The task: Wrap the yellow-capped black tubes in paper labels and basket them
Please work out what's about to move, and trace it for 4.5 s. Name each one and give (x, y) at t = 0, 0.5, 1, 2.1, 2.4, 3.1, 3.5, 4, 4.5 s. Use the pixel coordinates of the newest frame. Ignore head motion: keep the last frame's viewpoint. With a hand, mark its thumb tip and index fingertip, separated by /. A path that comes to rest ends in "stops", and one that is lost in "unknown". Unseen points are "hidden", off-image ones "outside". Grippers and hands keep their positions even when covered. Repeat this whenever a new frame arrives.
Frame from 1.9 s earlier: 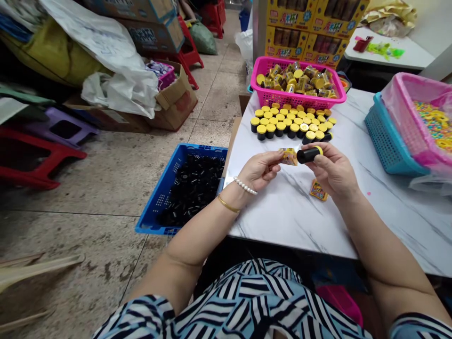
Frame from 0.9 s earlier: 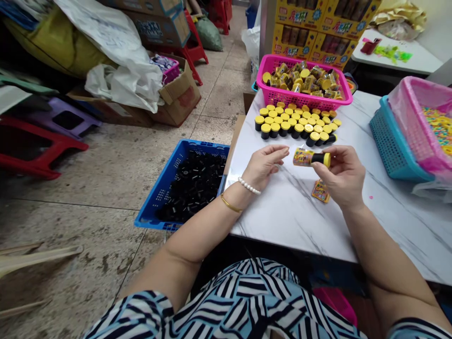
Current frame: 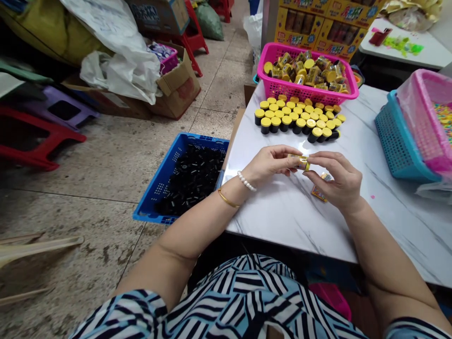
yellow-capped black tube: (302, 163) (298, 165) (303, 168) (285, 139) (334, 65) hidden hidden hidden hidden
yellow printed sleeve label: (297, 163) (295, 164) (299, 168) (287, 138) (334, 65) hidden hidden hidden hidden
yellow printed sleeve label: hidden hidden hidden hidden hidden (323, 186) (321, 178) (296, 152) (299, 157)
left hand: (306, 160)/(304, 154) (303, 157)/(299, 161) (307, 156)/(300, 162) (279, 131)/(281, 138) (282, 138)/(283, 143) (298, 157)/(295, 161) (306, 160)/(301, 167) (293, 151)/(288, 145) (293, 148)/(291, 151)
right hand: (306, 171)/(308, 163) (301, 173)/(304, 162) (304, 165)/(299, 153) (292, 135)/(288, 127) (327, 64)/(331, 58) (323, 182)/(323, 175) (320, 173)/(318, 172) (295, 155)/(294, 157) (299, 152)/(294, 160)

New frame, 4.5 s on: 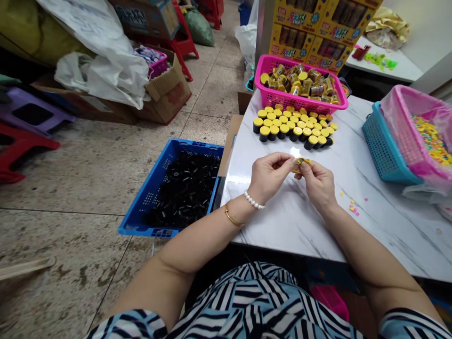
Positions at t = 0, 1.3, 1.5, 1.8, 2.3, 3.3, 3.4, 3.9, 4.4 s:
yellow-capped black tube: (311, 142) (311, 142) (311, 146) (308, 154) (305, 160) (308, 159) (309, 158) (304, 161) (311, 161)
yellow printed sleeve label: (301, 166) (289, 161) (289, 159) (289, 159) (288, 160) (291, 158) (291, 157) (291, 159) (296, 157)
left hand: (296, 158)/(293, 160) (290, 156)/(290, 158) (288, 156)/(290, 157) (288, 156)/(289, 155) (289, 155)/(290, 156) (290, 152)/(289, 155) (290, 154)/(290, 155) (290, 153)/(289, 156) (295, 155)/(292, 146)
right hand: (301, 161)/(295, 168) (310, 143)/(313, 135) (307, 149)/(311, 140) (314, 154)/(310, 146) (303, 162)/(306, 153) (305, 163)/(312, 153) (308, 162)/(315, 152) (303, 162)/(306, 155) (306, 168)/(313, 153)

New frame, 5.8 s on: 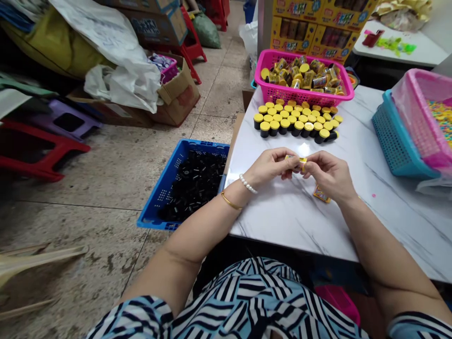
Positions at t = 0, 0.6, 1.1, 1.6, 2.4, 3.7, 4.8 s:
yellow-capped black tube: (299, 165) (313, 90) hidden hidden hidden hidden hidden
yellow printed sleeve label: (297, 165) (313, 90) hidden hidden hidden hidden hidden
yellow-capped black tube: (297, 128) (297, 128) (299, 126) (301, 124) (304, 157) stops
yellow printed sleeve label: hidden hidden (320, 185) (328, 183) (290, 188) (297, 184) (295, 187)
left hand: (305, 158)/(300, 161) (295, 153)/(293, 154) (299, 159)/(296, 163) (326, 194)/(330, 193) (282, 189)/(283, 185) (295, 186)/(287, 187) (286, 187)/(285, 186)
right hand: (302, 167)/(304, 159) (307, 92)/(313, 88) (300, 127)/(303, 123) (297, 131)/(297, 124) (292, 178)/(292, 187) (296, 184)/(299, 188) (293, 183)/(293, 186)

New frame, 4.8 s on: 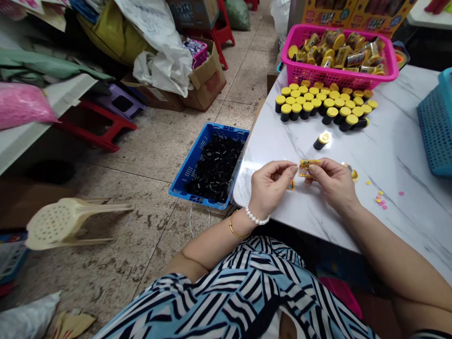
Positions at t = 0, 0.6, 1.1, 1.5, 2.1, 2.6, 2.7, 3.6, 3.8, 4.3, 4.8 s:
yellow-capped black tube: (321, 141) (321, 141) (324, 151) (321, 156) (323, 157) (317, 162) (315, 162) (310, 154) (305, 153) (303, 166) (308, 163)
yellow printed sleeve label: (309, 169) (296, 173) (292, 160) (301, 158) (300, 157) (300, 162) (300, 162) (305, 152) (300, 151) (298, 163) (302, 160)
left hand: (299, 166)/(298, 167) (296, 172)/(294, 173) (291, 156)/(289, 161) (299, 154)/(297, 158) (298, 154)/(297, 157) (297, 156)/(298, 161) (296, 156)/(297, 161) (316, 154)/(316, 147) (314, 158)/(311, 152) (313, 147)/(305, 163) (313, 147)/(309, 166)
right hand: (307, 166)/(307, 170) (308, 162)/(308, 154) (324, 152)/(325, 144) (320, 156)/(323, 149) (330, 152)/(329, 150) (312, 163)/(321, 157) (311, 165)/(322, 157) (319, 165)/(319, 153) (308, 164)/(312, 155) (308, 170)/(309, 153) (313, 171)/(315, 164)

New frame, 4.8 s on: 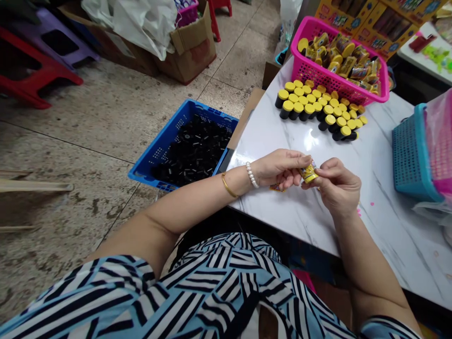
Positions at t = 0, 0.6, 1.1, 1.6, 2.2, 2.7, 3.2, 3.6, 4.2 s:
yellow-capped black tube: (308, 171) (302, 173) (306, 159) (341, 45) hidden hidden hidden hidden hidden
yellow printed sleeve label: (306, 169) (301, 172) (303, 159) (341, 45) hidden hidden hidden hidden hidden
yellow printed sleeve label: hidden hidden hidden hidden (296, 165) (308, 154) (294, 169) (306, 161) (309, 159)
left hand: (319, 157)/(307, 173) (317, 155)/(300, 173) (309, 152)/(296, 154) (281, 180)/(285, 173) (300, 154)/(289, 153) (300, 146)/(290, 149) (304, 159)/(295, 162) (307, 147)/(296, 164) (310, 154)/(298, 159)
right hand: (312, 180)/(314, 173) (313, 177)/(318, 171) (310, 160)/(313, 150) (343, 31)/(347, 42) (299, 158)/(297, 161) (309, 155)/(307, 162) (292, 165)/(293, 172) (310, 157)/(305, 169) (312, 160)/(306, 169)

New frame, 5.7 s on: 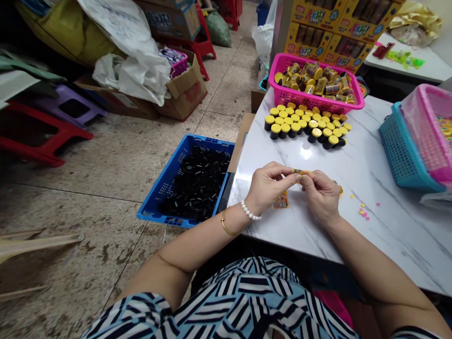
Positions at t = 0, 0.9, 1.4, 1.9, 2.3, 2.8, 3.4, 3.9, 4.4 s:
yellow-capped black tube: (315, 135) (314, 140) (305, 157) (301, 164) (295, 174) (291, 172) (295, 175) (292, 180) (285, 180)
yellow printed sleeve label: (302, 173) (288, 161) (289, 160) (290, 163) (291, 173) (287, 171) (291, 173) (290, 177) (285, 179)
left hand: (303, 176)/(297, 174) (284, 159)/(289, 159) (283, 158)/(287, 158) (284, 158)/(286, 163) (299, 173)/(297, 162) (299, 171)/(298, 166) (301, 169)/(295, 175) (297, 162)/(294, 177) (294, 158)/(289, 179)
right hand: (302, 176)/(301, 186) (314, 140)/(319, 132) (306, 159)/(311, 151) (299, 166)/(308, 158) (297, 182)/(300, 163) (298, 180)/(298, 168) (299, 177)/(294, 166) (296, 181)/(298, 172) (292, 181)/(292, 174)

